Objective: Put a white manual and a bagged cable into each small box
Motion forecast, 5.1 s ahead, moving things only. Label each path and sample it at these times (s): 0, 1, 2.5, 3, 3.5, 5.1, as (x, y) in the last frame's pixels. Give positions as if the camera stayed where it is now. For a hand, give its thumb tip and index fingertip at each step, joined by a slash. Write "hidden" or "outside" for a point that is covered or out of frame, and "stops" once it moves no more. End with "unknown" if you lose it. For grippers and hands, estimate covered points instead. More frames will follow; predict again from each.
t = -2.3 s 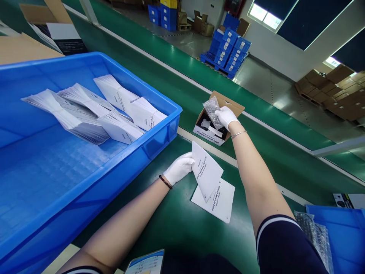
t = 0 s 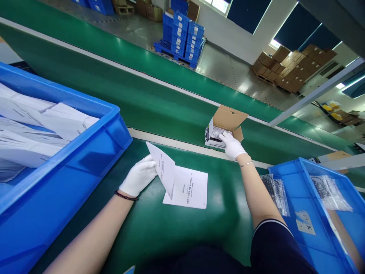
white manual: (163, 167) (215, 147) (262, 165) (262, 165) (262, 165) hidden
white manual: (188, 188) (188, 188) (188, 188) (185, 191) (184, 168) (158, 168)
cable in bubble bag: (217, 135) (248, 149) hidden hidden hidden hidden
cable in bubble bag: (269, 190) (269, 190) (269, 190) (269, 190) (269, 190) (144, 109)
left hand: (157, 164)/(159, 159) (167, 169)/(173, 161) (164, 163)/(167, 155) (163, 163)/(167, 156) (174, 175)/(171, 166) (150, 163)/(155, 155)
right hand: (229, 145)/(220, 135) (220, 155)/(211, 146) (188, 215)/(185, 188) (185, 207)/(179, 200) (188, 189)/(185, 178) (150, 106)/(150, 106)

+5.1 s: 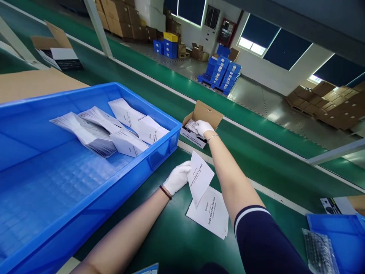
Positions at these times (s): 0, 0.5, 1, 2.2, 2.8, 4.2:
white manual: (200, 175) (206, 160) hidden outside stops
cable in bubble bag: (192, 126) (200, 132) (216, 138) hidden hidden hidden
left hand: (193, 169)/(196, 164) (194, 162)/(194, 154) (191, 160)/(194, 154) (192, 162)/(196, 159) (192, 162)/(196, 158) (204, 180)/(209, 186)
right hand: (197, 125)/(196, 124) (204, 135)/(204, 134) unknown

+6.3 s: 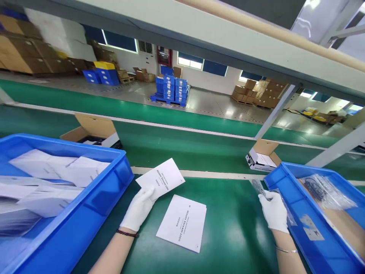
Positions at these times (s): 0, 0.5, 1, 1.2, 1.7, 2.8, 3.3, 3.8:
white manual: (161, 179) (160, 178) (160, 178) (163, 178) (169, 185) (149, 180) (164, 152) (171, 156)
cable in bubble bag: (259, 188) (242, 185) (243, 184) (243, 183) (204, 173) (150, 153) hidden hidden
left hand: (157, 185)/(158, 176) (156, 185)/(155, 175) (160, 185)/(158, 173) (161, 185)/(159, 173) (158, 186)/(161, 179) (145, 182)/(146, 172) (147, 182)/(154, 175) (147, 182)/(154, 176)
right hand: (260, 195)/(261, 192) (238, 185)/(239, 182) unknown

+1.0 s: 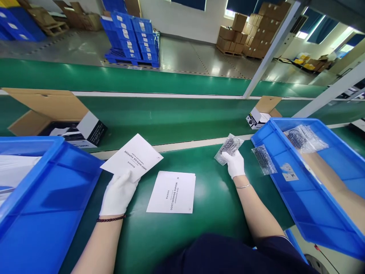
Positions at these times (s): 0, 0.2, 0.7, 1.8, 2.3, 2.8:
white manual: (133, 159) (138, 158) (146, 165) (116, 165) (132, 127) (140, 131)
cable in bubble bag: (230, 149) (231, 148) (187, 145) (104, 132) hidden hidden
left hand: (134, 168)/(129, 155) (136, 167)/(131, 154) (133, 169)/(137, 160) (115, 167)/(115, 156) (117, 166)/(126, 157) (119, 166)/(128, 158)

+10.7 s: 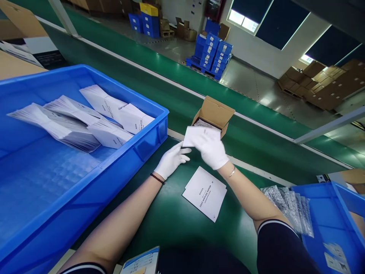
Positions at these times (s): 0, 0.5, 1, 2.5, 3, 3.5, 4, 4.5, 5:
white manual: (200, 137) (314, 164) stops
white manual: (205, 193) (205, 193) (205, 193) (193, 153) stops
cable in bubble bag: hidden hidden (266, 211) (263, 199) (252, 186) (256, 183) stops
left hand: (183, 147)/(187, 142) (184, 149)/(188, 145) (187, 152)/(191, 150) (197, 159)/(197, 148) stops
right hand: (197, 145)/(187, 140) (205, 151)/(204, 144) (205, 199)/(197, 194) (255, 202)/(257, 185) (243, 185)/(241, 180) (251, 180)/(248, 174) (250, 180)/(248, 175) (247, 180)/(250, 176) (252, 176)/(249, 171)

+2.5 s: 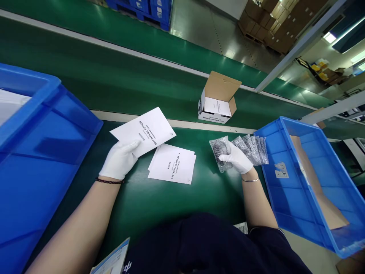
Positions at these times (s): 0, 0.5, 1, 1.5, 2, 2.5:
cable in bubble bag: (221, 153) (208, 145) (213, 140) stops
right hand: (219, 157)/(220, 141) (205, 147)/(204, 142) (213, 139)/(211, 134) (213, 140)/(212, 135) (209, 140)/(214, 136) (214, 135)/(212, 131)

